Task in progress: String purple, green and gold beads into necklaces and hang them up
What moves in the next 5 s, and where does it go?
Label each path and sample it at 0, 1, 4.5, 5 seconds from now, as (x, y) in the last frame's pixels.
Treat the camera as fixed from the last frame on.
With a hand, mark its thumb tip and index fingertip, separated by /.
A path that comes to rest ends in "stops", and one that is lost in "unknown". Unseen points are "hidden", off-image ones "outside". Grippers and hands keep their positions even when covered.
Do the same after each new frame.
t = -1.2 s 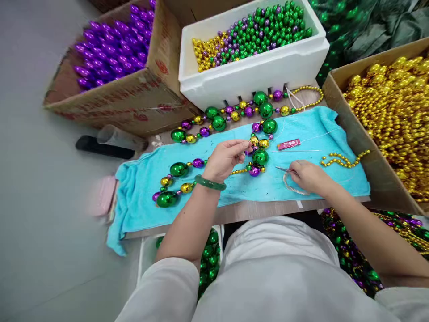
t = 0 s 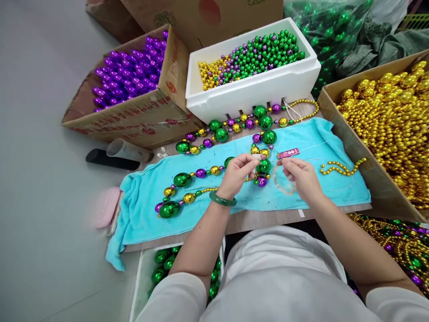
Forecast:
purple, green and gold bead necklace: (214, 171) (200, 189) hidden hidden
small pink thread snips: (283, 164) (302, 179) stops
left hand: (260, 162)/(258, 166) (199, 160)/(205, 159) unknown
right hand: (282, 161)/(278, 165) (215, 188)/(218, 189) unknown

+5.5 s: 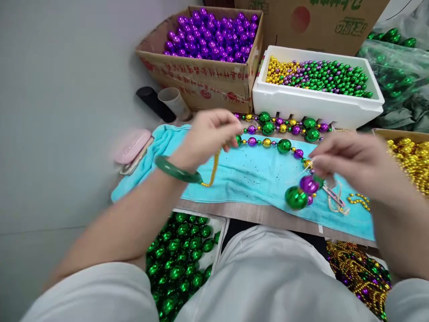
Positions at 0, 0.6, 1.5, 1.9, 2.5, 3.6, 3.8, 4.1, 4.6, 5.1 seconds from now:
purple, green and gold bead necklace: (267, 143) (253, 142) (252, 140) (252, 139) (252, 139) (249, 141) (250, 141) (249, 142) (246, 143) (253, 138)
left hand: (239, 127)/(239, 130) (268, 170)/(265, 174) (267, 171)/(267, 175) (258, 166)/(258, 169) (260, 166)/(259, 170) (268, 175)/(268, 177) (261, 169)/(260, 173) (257, 163)/(256, 167) (272, 180)/(272, 183) (262, 171)/(261, 174)
right hand: (301, 171)/(304, 175) (266, 173)/(266, 173) (274, 174)/(275, 177) (279, 171)/(279, 174) (281, 165)/(282, 167) (293, 166)/(293, 168) (302, 163)/(303, 163) (298, 172)/(299, 172) (277, 188)/(277, 192) (267, 183)/(260, 187)

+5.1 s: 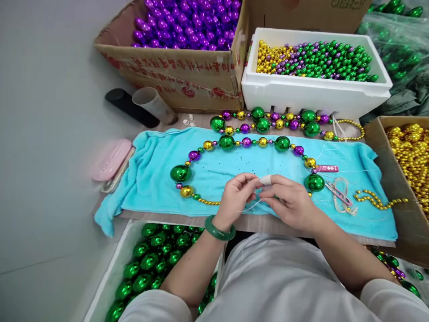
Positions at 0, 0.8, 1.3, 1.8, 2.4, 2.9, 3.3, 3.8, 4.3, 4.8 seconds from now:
purple, green and gold bead necklace: (246, 142) (255, 140) (249, 144) stops
left hand: (260, 181)/(260, 183) (262, 182)/(260, 186) (262, 178)/(261, 182) (258, 187)/(266, 177) (261, 182)/(262, 185) (260, 182)/(259, 188) (258, 182)/(256, 186) (255, 189)/(253, 193) (253, 195)/(257, 199) (254, 193)/(252, 192)
right hand: (267, 197)/(259, 201) (262, 182)/(257, 171) (265, 184)/(259, 180) (266, 184)/(267, 185) (262, 184)/(263, 186) (265, 184)/(263, 185) (263, 192)/(262, 194) (255, 202)/(255, 202) (252, 186)/(250, 189) (258, 192)/(254, 196)

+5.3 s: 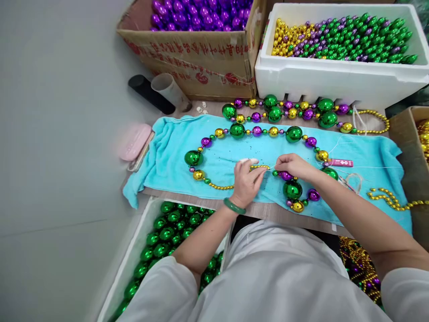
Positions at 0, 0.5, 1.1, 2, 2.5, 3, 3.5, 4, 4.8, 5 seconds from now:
left hand: (264, 173)/(266, 170) (267, 163)/(268, 165) (263, 157)/(262, 159) (276, 158)/(274, 163) (278, 161)/(276, 166) (274, 163)/(274, 169) (276, 168)/(274, 171) (281, 173)/(273, 177) (275, 173)/(272, 174) (275, 171)/(272, 175)
right hand: (275, 169)/(279, 170) (286, 161)/(290, 164) (293, 142)/(295, 153) (278, 151)/(284, 152) (279, 145)/(286, 149) unknown

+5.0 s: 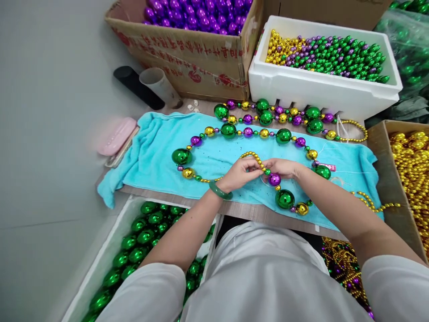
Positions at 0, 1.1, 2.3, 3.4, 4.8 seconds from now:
left hand: (264, 172)/(260, 176) (254, 166)/(255, 166) (261, 160)/(261, 163) (258, 162)/(260, 159) (257, 155)/(256, 159)
right hand: (268, 177)/(258, 172) (272, 167)/(271, 168) (265, 161)/(264, 163) (259, 164)/(261, 164) (264, 155)/(269, 155)

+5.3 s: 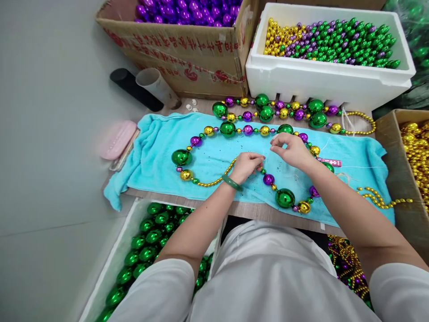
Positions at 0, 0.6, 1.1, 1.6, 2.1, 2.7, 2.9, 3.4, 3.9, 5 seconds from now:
small pink thread snips: (338, 187) (338, 187) (338, 187) (338, 187) (338, 187) (338, 187) (338, 187) (338, 187) hidden (334, 179)
left hand: (264, 159)/(266, 161) (263, 159)/(264, 163) (259, 162)/(265, 161) (261, 160)/(267, 160) (258, 162)/(259, 162) (253, 160)/(252, 162) (249, 151)/(250, 156) (259, 153)/(256, 159) (273, 147)/(274, 144) unknown
right hand: (272, 149)/(274, 150) (265, 157)/(266, 158) (265, 166)/(265, 168) (262, 165)/(261, 163) (276, 161)/(277, 161) (281, 151)/(283, 150) (276, 149)/(278, 149) (278, 153)/(284, 152) (272, 144)/(275, 150) (339, 183)/(339, 179)

